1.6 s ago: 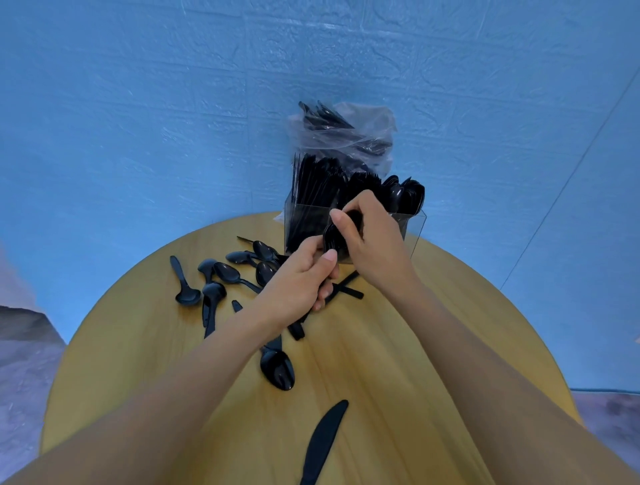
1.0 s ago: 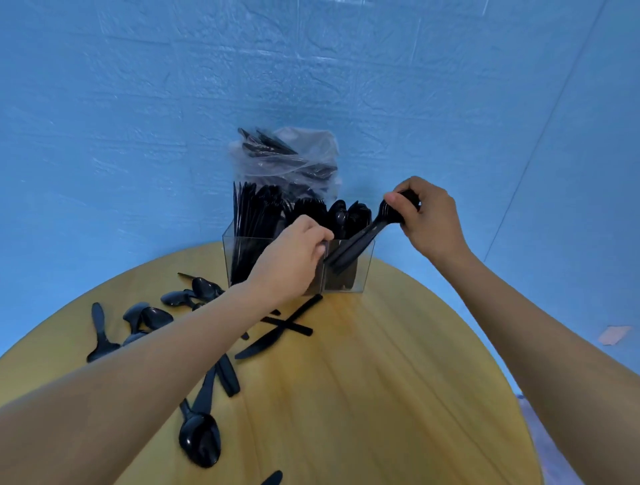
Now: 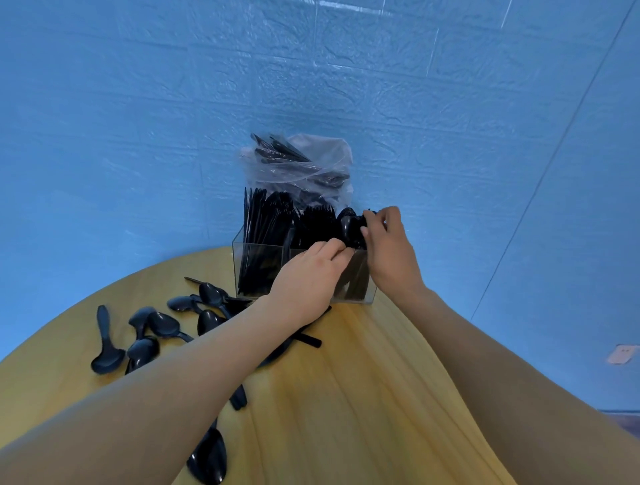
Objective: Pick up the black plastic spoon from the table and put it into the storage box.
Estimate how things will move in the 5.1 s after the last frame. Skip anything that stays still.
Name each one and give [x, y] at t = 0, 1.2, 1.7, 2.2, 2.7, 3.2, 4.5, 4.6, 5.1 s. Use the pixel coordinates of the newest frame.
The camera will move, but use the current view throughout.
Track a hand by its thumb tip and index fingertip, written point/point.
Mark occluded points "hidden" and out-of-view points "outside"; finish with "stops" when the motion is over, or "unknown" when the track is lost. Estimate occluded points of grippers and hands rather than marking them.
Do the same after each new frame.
black plastic knife: [285, 346] [321, 383] [382, 365] [367, 322] [307, 312] [235, 319] [157, 447] [134, 464] hidden
black plastic knife: [307, 340] [307, 340] [265, 314] [262, 282] [267, 289] [234, 312] [177, 409] [154, 425] hidden
left hand: [330, 270]/[355, 236] [253, 336]/[268, 319] [261, 310]/[268, 298] [271, 282]/[272, 285] [266, 258]/[288, 251] [217, 270]/[241, 256] [145, 350]/[180, 336] [126, 365]/[165, 349] [142, 424]/[185, 422]
right hand: [366, 225]/[365, 216] [321, 358]/[340, 360] [373, 341]/[394, 354] [389, 324]/[388, 336] [322, 308]/[308, 305] [285, 345]/[266, 339] [231, 440]/[209, 409] outside/[243, 452] outside

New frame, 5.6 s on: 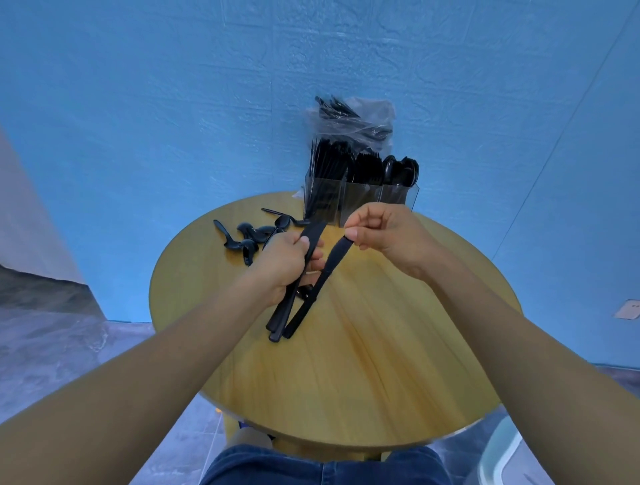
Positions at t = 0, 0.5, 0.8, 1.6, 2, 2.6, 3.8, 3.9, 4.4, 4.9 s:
black plastic knife: [319, 284] [300, 278] [278, 266] [253, 261] [254, 260] [255, 258] [306, 229] [316, 243] [326, 232] [337, 227]
black plastic knife: [304, 266] [304, 266] [304, 266] [304, 266] [324, 266] [343, 264] [338, 213] [331, 216] [342, 209] [344, 194]
left hand: [304, 236]/[325, 241] [308, 232]/[327, 236] [282, 237]/[300, 243] [249, 234]/[268, 233] [251, 235]/[269, 234] [254, 236]/[270, 235] [310, 215]/[326, 220] [321, 220]/[337, 221] [335, 213]/[352, 216] [347, 194]/[367, 196]
right hand: [344, 233]/[347, 230] [311, 216]/[309, 206] [303, 201]/[293, 204] [322, 247]/[317, 241] [320, 260]/[339, 254] [343, 272]/[351, 272] [346, 187]/[348, 208] [349, 184]/[352, 201] [351, 185]/[356, 179] [355, 173]/[367, 165]

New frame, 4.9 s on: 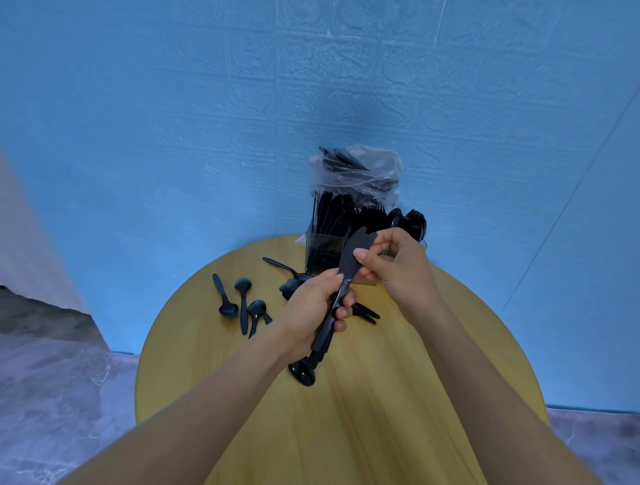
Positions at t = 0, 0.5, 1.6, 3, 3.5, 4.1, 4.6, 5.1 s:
black plastic knife: [338, 295] [334, 247] [318, 222] hidden hidden hidden hidden hidden
black plastic knife: [341, 290] [337, 244] hidden hidden hidden hidden hidden hidden
black plastic spoon: [224, 298] [224, 298] [224, 298] [247, 296] [232, 301] [262, 306] [321, 335] [337, 327]
black plastic spoon: [298, 367] [298, 367] [298, 367] [329, 361] [353, 344] [335, 308] [318, 292] [344, 285]
black plastic spoon: [243, 304] [243, 304] [243, 304] [272, 327] [271, 330] [279, 348] [288, 330] [298, 311]
left hand: [346, 274]/[368, 276] [338, 243]/[350, 257] [297, 248]/[308, 222] [270, 322]/[271, 318] [262, 328]/[259, 326] [300, 310]/[295, 320] [296, 284]/[316, 299] [312, 312]/[311, 321]
right hand: [355, 249]/[368, 243] [343, 228]/[346, 224] [327, 215]/[335, 201] [316, 340]/[318, 341] [342, 330]/[341, 330] [313, 280]/[312, 291] [288, 313]/[287, 298] [311, 307]/[322, 303]

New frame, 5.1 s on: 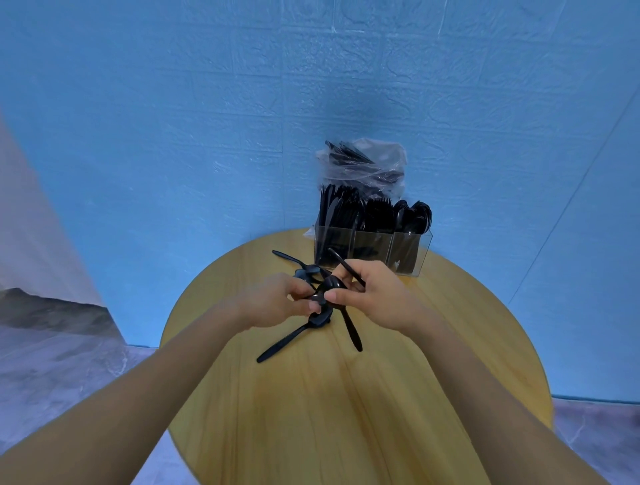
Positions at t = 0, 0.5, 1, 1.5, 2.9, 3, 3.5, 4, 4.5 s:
black plastic spoon: [345, 313] [352, 302] [337, 284] [305, 301] [271, 297] [280, 298] [262, 302] [283, 299] [302, 294]
black plastic spoon: [352, 272] [376, 274] [361, 287] [362, 262] hidden hidden hidden hidden hidden
black plastic spoon: [295, 334] [295, 334] [295, 334] [295, 334] [293, 330] [292, 321] [264, 300] [281, 299] hidden
black plastic spoon: [308, 298] [314, 294] [333, 289] [305, 304] hidden hidden hidden hidden hidden
left hand: [321, 299]/[321, 308] [316, 285]/[325, 298] [335, 287]/[344, 294] [303, 288]/[322, 302] [270, 295]/[283, 306] [278, 294]/[290, 306] [263, 291]/[279, 300] [286, 295]/[302, 299] [304, 292]/[316, 296]
right hand: [320, 293]/[331, 290] [340, 268]/[358, 273] [341, 257]/[346, 267] [347, 250]/[346, 264] [321, 307]/[319, 304] [317, 298]/[315, 296] [311, 294]/[321, 280] [297, 283]/[297, 286] [309, 283]/[310, 285]

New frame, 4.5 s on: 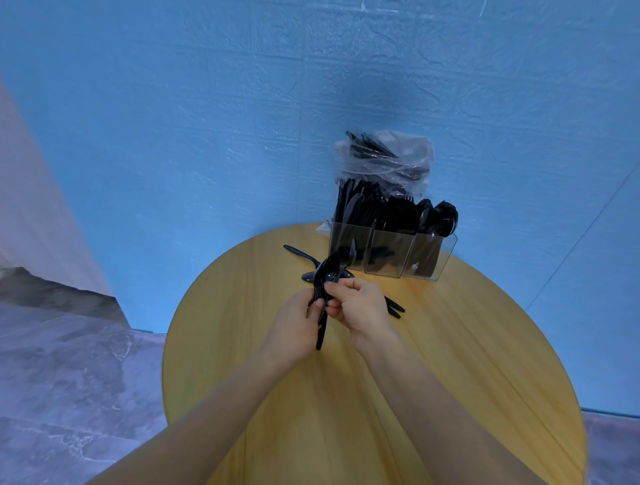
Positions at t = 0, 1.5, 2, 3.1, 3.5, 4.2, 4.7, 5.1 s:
black plastic spoon: [319, 298] [311, 299] [312, 299] [331, 286] [284, 283] [271, 281] [274, 280] [316, 279]
black plastic spoon: [392, 304] [392, 304] [361, 286] [343, 282] [289, 280] hidden hidden hidden
black plastic spoon: [343, 286] [343, 286] [343, 286] [343, 286] [332, 281] [338, 257] [367, 249] [389, 249]
black plastic spoon: [305, 255] [305, 255] [305, 255] [305, 255] [305, 255] [305, 255] [321, 269] [338, 296]
left hand: [320, 294]/[332, 300] [311, 291]/[328, 301] [315, 292]/[329, 297] [337, 279]/[346, 286] [287, 274]/[299, 280] [274, 273]/[285, 276] [281, 271]/[291, 275] [319, 271]/[331, 279]
right hand: [325, 285]/[325, 287] [366, 288]/[369, 273] [372, 294]/[370, 288] [341, 291]/[340, 265] [329, 281]/[327, 268] [329, 261]/[342, 271] [351, 258]/[353, 264] [365, 262]/[366, 263]

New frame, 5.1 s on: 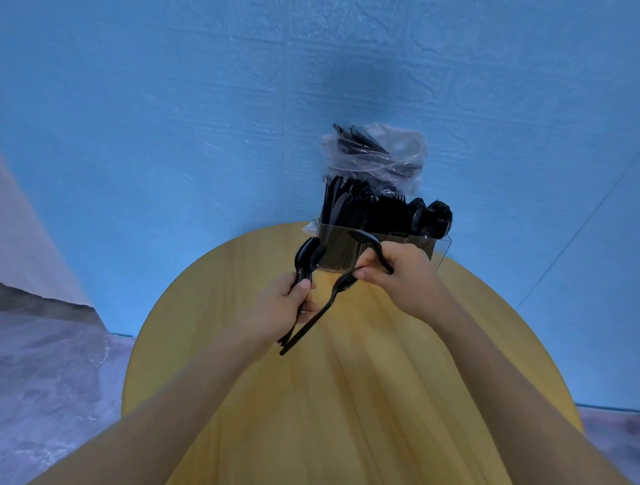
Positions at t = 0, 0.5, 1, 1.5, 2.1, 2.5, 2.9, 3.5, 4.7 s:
black plastic spoon: [300, 288] [343, 313] [333, 306] [348, 309] [352, 316] [385, 306] [390, 296] [455, 245] [443, 209]
black plastic spoon: [380, 254] [407, 251] [413, 288] [360, 309] [354, 316] hidden hidden hidden hidden
black plastic spoon: [324, 308] [352, 311] [341, 308] hidden hidden hidden hidden hidden hidden
left hand: [303, 279]/[317, 288] [350, 296]/[369, 314] [340, 289]/[354, 307] [355, 290]/[371, 305] [364, 298]/[375, 315] [401, 322]/[395, 310] [393, 304]/[395, 318] [410, 239]/[414, 240] [403, 245]/[415, 229]
right hand: [353, 270]/[354, 271] [377, 266]/[382, 266] [412, 257]/[397, 269] [363, 283]/[372, 277] [368, 270]/[363, 258] [393, 261]/[395, 277] [394, 277]/[392, 267] [462, 225]/[475, 227] [428, 200]/[441, 194]

